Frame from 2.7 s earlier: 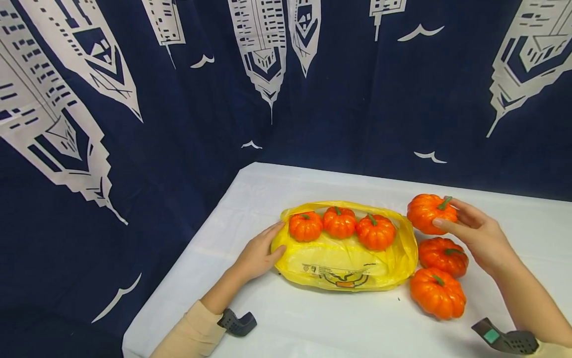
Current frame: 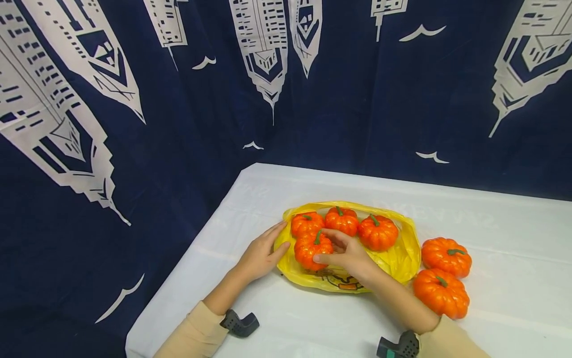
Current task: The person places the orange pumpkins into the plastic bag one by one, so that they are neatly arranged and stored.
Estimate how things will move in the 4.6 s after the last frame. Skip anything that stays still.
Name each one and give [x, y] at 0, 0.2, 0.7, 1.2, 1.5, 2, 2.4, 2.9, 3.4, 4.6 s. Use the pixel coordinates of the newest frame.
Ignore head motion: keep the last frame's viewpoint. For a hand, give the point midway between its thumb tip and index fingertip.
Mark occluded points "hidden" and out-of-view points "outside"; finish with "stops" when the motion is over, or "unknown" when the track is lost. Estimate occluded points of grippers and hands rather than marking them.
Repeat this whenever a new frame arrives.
right hand: [324, 242] [319, 243] [312, 249] [311, 249] [314, 247] [333, 248] [349, 252] [379, 255] [414, 251] [456, 241]

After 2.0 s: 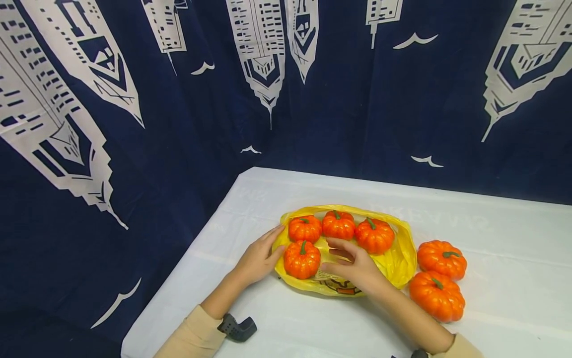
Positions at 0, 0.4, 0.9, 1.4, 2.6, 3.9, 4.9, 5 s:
right hand: [330, 251] [346, 254] [376, 257] [410, 253] [451, 243] [451, 251] stops

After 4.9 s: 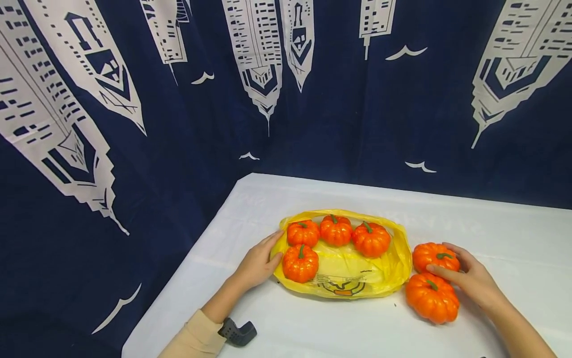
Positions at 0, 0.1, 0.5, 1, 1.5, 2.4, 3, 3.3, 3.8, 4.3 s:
small orange pumpkin: [435, 260] [435, 260] [436, 259] [435, 260] [435, 249] [361, 245] [345, 260] [341, 263] stops
right hand: [445, 252] [445, 252] [444, 253] [444, 252] [445, 242] [368, 238] [350, 252] stops

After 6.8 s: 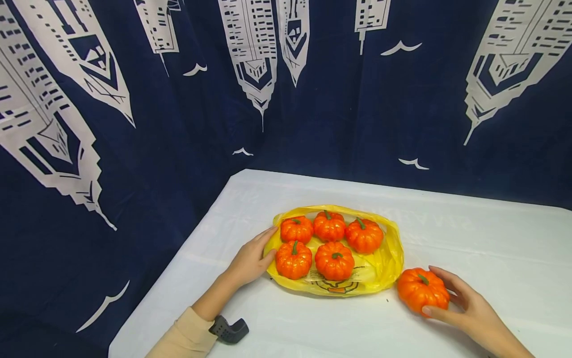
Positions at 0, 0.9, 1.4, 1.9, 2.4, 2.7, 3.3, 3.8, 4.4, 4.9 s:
small orange pumpkin: [423, 292] [428, 287] [427, 271] [411, 261] [388, 251] [379, 252] [374, 257] [372, 260] [370, 262] [369, 265]
right hand: [432, 284] [438, 280] [438, 265] [423, 256] [399, 246] [389, 245] [383, 250] [380, 254] [379, 256] [378, 260]

